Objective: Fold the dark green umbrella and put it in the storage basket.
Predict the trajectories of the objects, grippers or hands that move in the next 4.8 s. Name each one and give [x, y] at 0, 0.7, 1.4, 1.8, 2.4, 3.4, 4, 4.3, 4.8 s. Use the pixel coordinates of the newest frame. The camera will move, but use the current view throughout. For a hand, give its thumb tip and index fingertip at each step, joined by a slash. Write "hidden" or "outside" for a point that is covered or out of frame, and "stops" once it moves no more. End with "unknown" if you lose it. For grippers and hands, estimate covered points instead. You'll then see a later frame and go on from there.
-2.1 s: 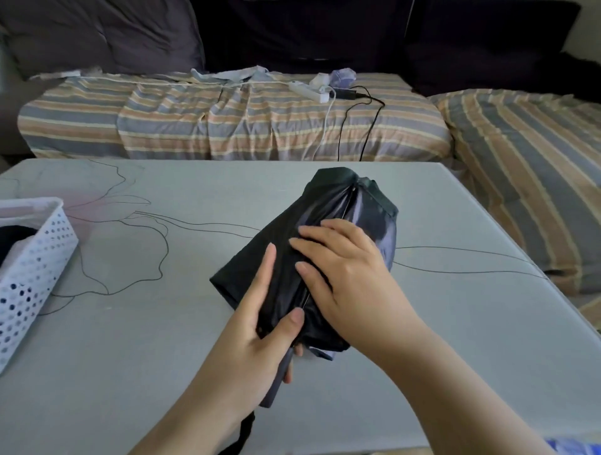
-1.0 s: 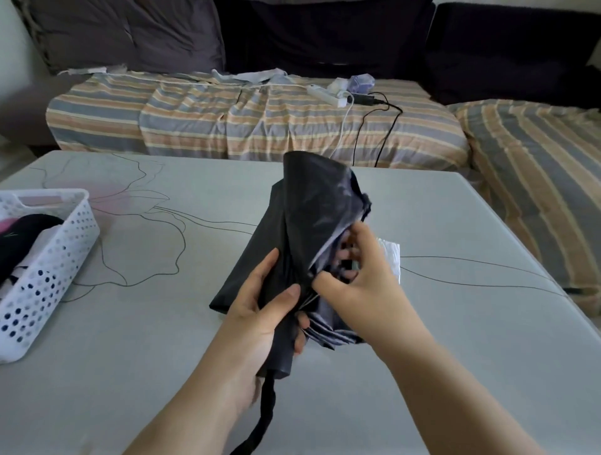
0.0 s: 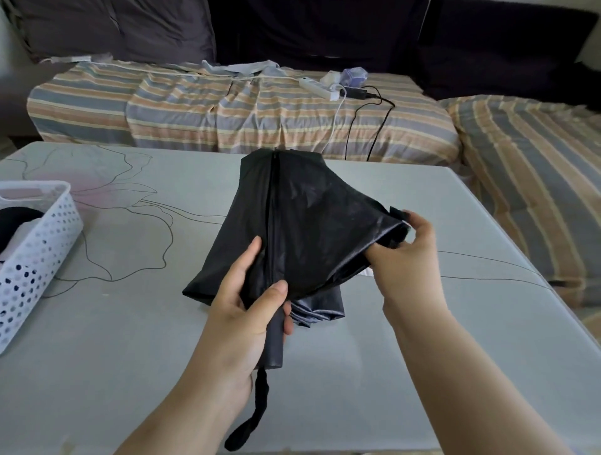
dark green and black folding umbrella: [285, 239] [277, 237] [257, 232] [257, 235] [276, 231] [297, 250] [292, 258] [284, 259] [282, 255]
left hand: [286, 281]/[268, 232] [285, 281]/[262, 234] [266, 270]/[235, 227] [264, 269]/[238, 229] [266, 285]/[256, 222] [261, 296]/[266, 237] [268, 296]/[270, 244] [265, 293]/[264, 243] [260, 287]/[255, 233]
right hand: [357, 238]/[389, 208] [307, 263]/[373, 221] [313, 253]/[376, 209] [324, 258]/[359, 194] [367, 240]/[359, 235] [370, 290]/[364, 288] [369, 332]/[326, 298] [366, 275]/[321, 289] [400, 271]/[357, 275]

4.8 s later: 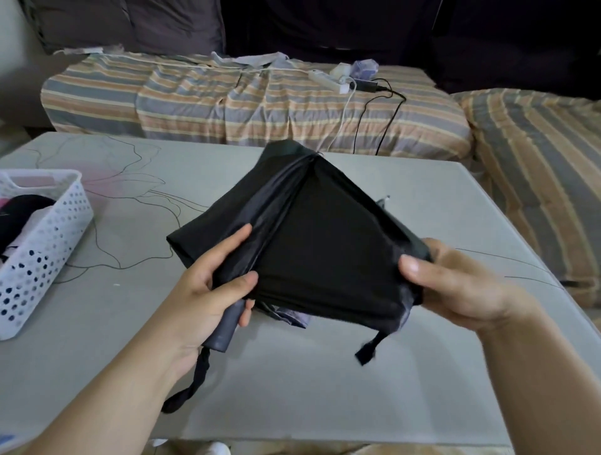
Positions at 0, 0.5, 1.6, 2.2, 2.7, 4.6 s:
dark green and black folding umbrella: [286, 244] [297, 232] [324, 248] [340, 259] [340, 259] [282, 222]
left hand: [263, 277]/[260, 223] [268, 279]/[259, 215] [302, 313]/[296, 245] [311, 334]/[320, 271] [320, 354]/[318, 258] unknown
right hand: [404, 261]/[361, 265] [418, 271]/[395, 262] [410, 191]/[407, 200] [424, 189]/[418, 195] [402, 180]/[414, 174] [264, 256]/[250, 238]

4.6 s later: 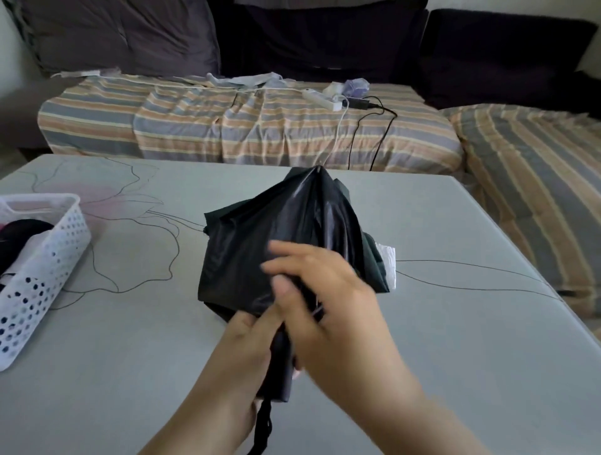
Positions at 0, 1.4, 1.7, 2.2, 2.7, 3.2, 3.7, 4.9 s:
dark green and black folding umbrella: [286, 249] [311, 314] [319, 319] [338, 316] [311, 305] [313, 275] [337, 253] [323, 258]
right hand: [270, 284]/[255, 264] [329, 242]/[317, 236] [343, 237]/[341, 251] [358, 219]/[360, 207] [353, 242]/[367, 238] [312, 275]/[322, 279] [317, 262]/[349, 270] [379, 236]/[388, 210]

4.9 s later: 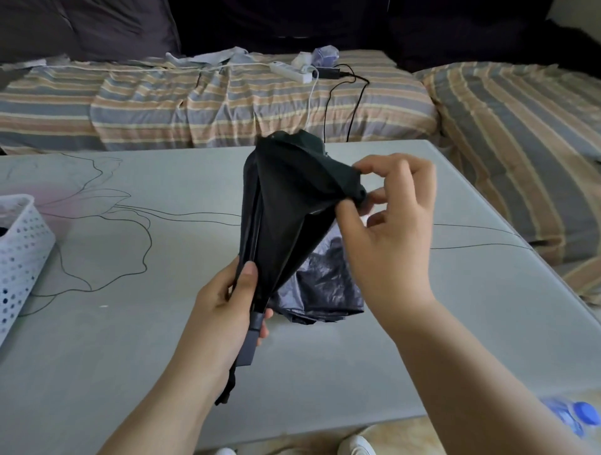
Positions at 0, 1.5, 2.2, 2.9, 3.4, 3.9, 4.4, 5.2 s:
dark green and black folding umbrella: [286, 230] [267, 245] [270, 258] [271, 231] [296, 246] [312, 245] [306, 245] [297, 241]
left hand: [248, 258]/[269, 272] [224, 263]/[237, 262] [228, 267]/[234, 244] [222, 262]/[222, 230] [252, 284]/[246, 245] [270, 312]/[265, 252] [268, 308]/[261, 252] [255, 299]/[247, 245]
right hand: [340, 201]/[344, 172] [312, 236]/[282, 221] [297, 287]/[298, 302] [353, 209]/[348, 223] [353, 187]/[345, 205] [369, 182]/[358, 188] [350, 177]/[376, 194] [354, 182]/[360, 198]

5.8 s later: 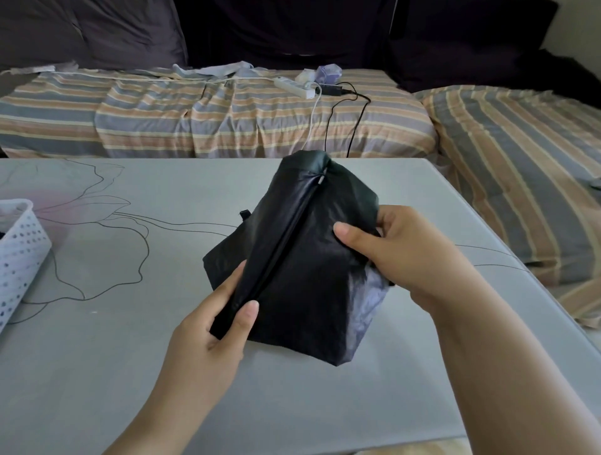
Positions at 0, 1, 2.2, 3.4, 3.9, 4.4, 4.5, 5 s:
dark green and black folding umbrella: [293, 261] [244, 232] [257, 248] [258, 247] [248, 246] [238, 246] [248, 249] [290, 265]
left hand: [256, 302]/[257, 263] [204, 259]/[218, 265] [208, 271]/[215, 265] [231, 291]/[239, 281] unknown
right hand: [334, 218]/[337, 223] [298, 248]/[295, 265] [352, 221]/[357, 208] [294, 216]/[264, 239] [186, 277]/[186, 244] [266, 242]/[290, 227] [298, 222]/[319, 201] [326, 190]/[334, 208]

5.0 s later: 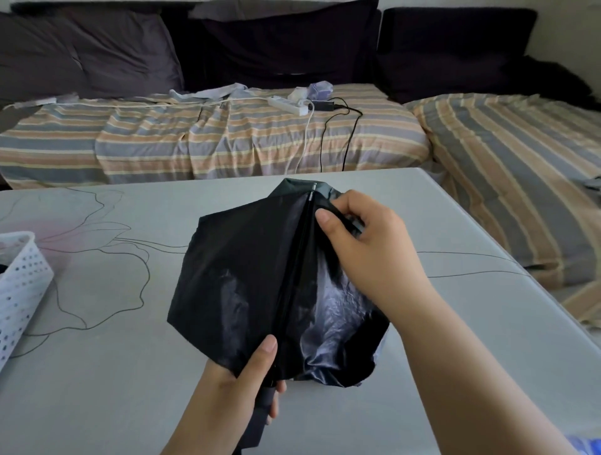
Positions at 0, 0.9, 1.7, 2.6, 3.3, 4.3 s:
dark green and black folding umbrella: [286, 286] [234, 258] [224, 268] [250, 258] [272, 261] [318, 292]
left hand: [277, 339]/[279, 372] [239, 303]/[240, 328] [222, 292]/[234, 305] [258, 314]/[258, 337] [260, 316]/[263, 338] [312, 349]/[346, 372]
right hand: [318, 210]/[327, 227] [322, 263]/[350, 293] [300, 256]/[295, 270] [238, 288]/[278, 280] [263, 282]/[259, 275] [361, 224]/[346, 224]

